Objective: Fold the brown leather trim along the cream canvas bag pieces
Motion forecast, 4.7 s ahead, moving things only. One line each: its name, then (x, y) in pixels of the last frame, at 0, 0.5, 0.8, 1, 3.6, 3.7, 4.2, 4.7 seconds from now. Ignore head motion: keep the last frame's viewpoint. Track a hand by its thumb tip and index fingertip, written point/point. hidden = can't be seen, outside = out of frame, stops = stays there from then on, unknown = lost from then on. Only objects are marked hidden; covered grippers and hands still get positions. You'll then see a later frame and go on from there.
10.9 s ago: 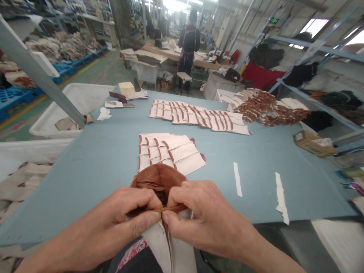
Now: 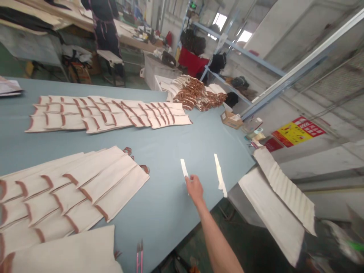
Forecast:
white fabric strip: (185, 173) (180, 167) (149, 189) (54, 261) hidden hidden hidden hidden
right hand: (185, 176)/(189, 174) (178, 170)/(181, 168) (158, 186)/(157, 190) (125, 221)/(123, 226) unknown

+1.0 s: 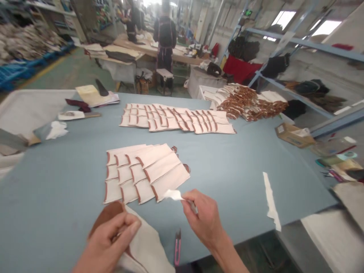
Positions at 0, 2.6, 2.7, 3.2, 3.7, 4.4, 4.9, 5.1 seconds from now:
cream canvas bag piece with brown lining: (139, 244) hidden hidden outside outside outside outside outside
white fabric strip: (174, 196) outside outside outside outside outside outside outside
right hand: (184, 199)/(181, 203) outside unknown

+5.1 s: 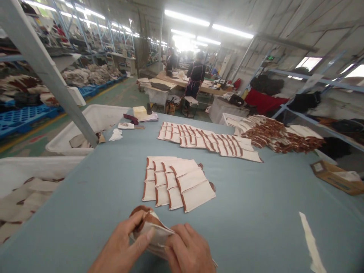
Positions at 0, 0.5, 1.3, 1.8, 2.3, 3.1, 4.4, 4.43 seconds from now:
cream canvas bag piece with brown lining: (155, 237) (149, 257) (147, 256) (146, 264) (143, 255) (139, 244) (176, 271) (176, 272)
white fabric strip: (181, 264) (192, 260) (163, 248) (173, 257) (172, 249) (162, 230) outside outside
left hand: (156, 226)/(151, 236) (156, 239)/(153, 253) (148, 247)/(155, 232) (146, 240)/(155, 228) (161, 237)/(170, 249) (151, 234)/(154, 253) (162, 267)/outside (162, 269)/outside
right hand: (171, 237)/(169, 251) (189, 254)/(190, 269) (169, 243)/(166, 257) (168, 239)/(165, 252) (169, 232)/(165, 249) (160, 231)/(169, 246) outside/(181, 257) outside/(185, 259)

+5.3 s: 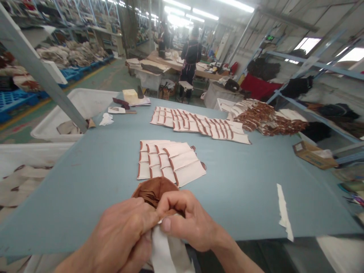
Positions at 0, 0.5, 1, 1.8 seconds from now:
cream canvas bag piece with brown lining: (161, 224) (166, 222) (161, 223) (152, 239)
white fabric strip: (162, 249) (172, 248) (165, 252) (147, 261)
right hand: (157, 231)/(165, 225) (179, 227)/(175, 232) (174, 225)/(171, 230) (157, 234)/(159, 240)

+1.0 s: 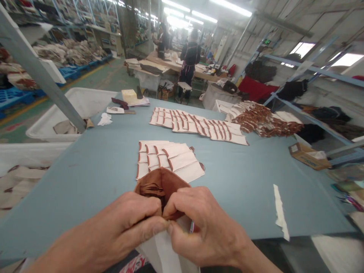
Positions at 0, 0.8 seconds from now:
cream canvas bag piece with brown lining: (162, 224) (153, 239)
white fabric strip: (166, 252) (148, 261)
left hand: (163, 217)/(147, 239) (146, 228)/(126, 242)
right hand: (175, 226)/(172, 231) (158, 234)/(161, 241)

